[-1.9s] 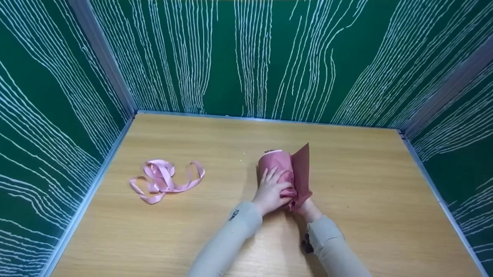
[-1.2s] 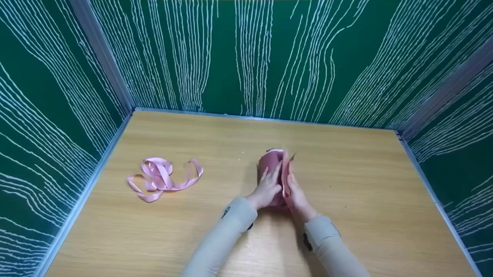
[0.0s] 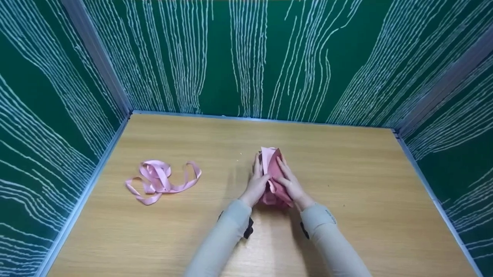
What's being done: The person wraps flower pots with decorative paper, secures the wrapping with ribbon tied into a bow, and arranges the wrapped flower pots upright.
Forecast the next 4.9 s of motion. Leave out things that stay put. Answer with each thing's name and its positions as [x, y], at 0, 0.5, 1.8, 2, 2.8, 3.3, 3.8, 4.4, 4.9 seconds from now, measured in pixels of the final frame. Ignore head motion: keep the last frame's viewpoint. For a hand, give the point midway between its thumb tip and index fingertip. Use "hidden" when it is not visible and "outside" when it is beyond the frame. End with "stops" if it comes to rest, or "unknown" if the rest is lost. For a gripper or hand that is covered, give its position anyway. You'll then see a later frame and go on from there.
flower pot wrapped in pink paper: [273, 177] [272, 178] [272, 181] [271, 181] [272, 180] [272, 181] [272, 180] [271, 182] [265, 193]
left hand: [273, 163] [274, 164] [281, 185] [280, 185] [280, 183] [280, 183] [280, 184] [279, 187] [273, 200]
right hand: [285, 164] [282, 161] [283, 162] [282, 162] [286, 174] [286, 184] [285, 183] [285, 187] [275, 200]

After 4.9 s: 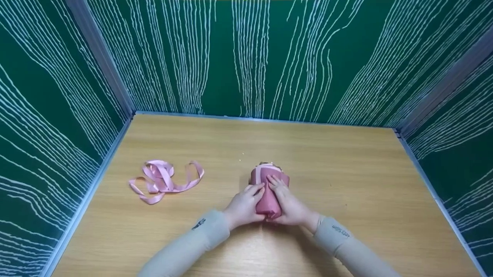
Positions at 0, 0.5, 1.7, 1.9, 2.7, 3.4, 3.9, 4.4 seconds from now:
left hand: [276, 199] [280, 206] [275, 206] [276, 206] [257, 197] [205, 176] [198, 176] [198, 174]

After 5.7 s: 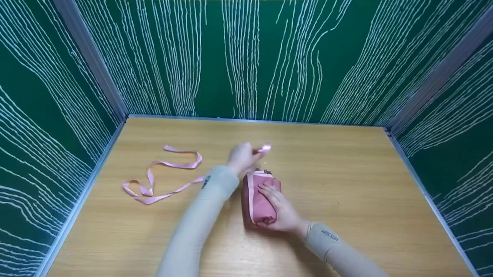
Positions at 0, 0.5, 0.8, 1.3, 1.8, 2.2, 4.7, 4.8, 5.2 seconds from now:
pink satin ribbon: [173, 192] [188, 194] [188, 194] [188, 194] [188, 194] [188, 194] hidden hidden [223, 182]
left hand: [273, 153] [303, 155] [283, 156] [276, 195] [279, 201] [283, 213] [284, 212] [284, 212] [281, 209]

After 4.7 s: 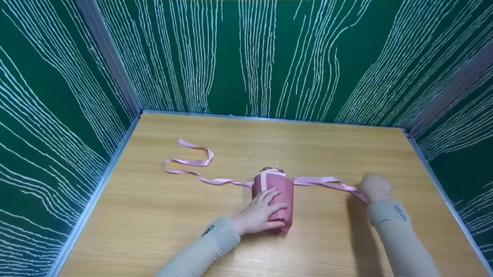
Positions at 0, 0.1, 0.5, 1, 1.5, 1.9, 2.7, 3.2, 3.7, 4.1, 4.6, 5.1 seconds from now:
flower pot wrapped in pink paper: [273, 198] [274, 198] [275, 198] [275, 200] [275, 201] [272, 201] [272, 199] [278, 168] [273, 170] stops
left hand: [296, 213] [296, 213] [293, 210] [287, 204] [278, 199] [276, 199] [275, 193] [278, 167] [275, 169] [276, 171] [275, 173] [269, 171]

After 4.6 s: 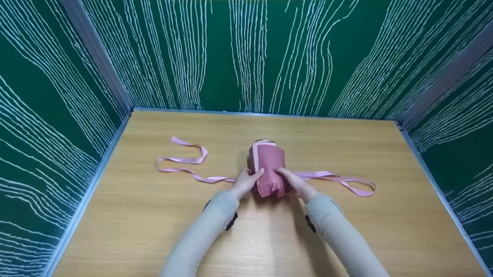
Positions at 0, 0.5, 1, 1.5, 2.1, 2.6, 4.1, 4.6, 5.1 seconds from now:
flower pot wrapped in pink paper: [268, 168] [266, 168] [267, 169] [267, 168] [266, 169] [264, 171] [263, 199] stops
pink satin ribbon: [227, 179] [227, 179] [219, 179] [205, 181] [205, 181] [204, 181] [200, 198] stops
left hand: [269, 169] [264, 167] [262, 170] [266, 175] [266, 174] [266, 177] [264, 205] [259, 205] [251, 205]
right hand: [283, 172] [294, 169] [297, 176] [294, 170] [284, 170] [283, 173] [284, 196] [269, 195] [261, 205]

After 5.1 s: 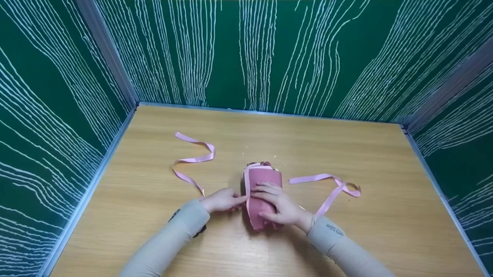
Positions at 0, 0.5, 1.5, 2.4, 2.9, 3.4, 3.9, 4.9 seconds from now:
pink satin ribbon: [202, 192] [227, 208] [227, 205] [227, 205] [226, 205] [222, 194] [229, 188] [270, 174]
left hand: [253, 203] [229, 208] [188, 178] [172, 175] [180, 178] [182, 156] [229, 149] [320, 148]

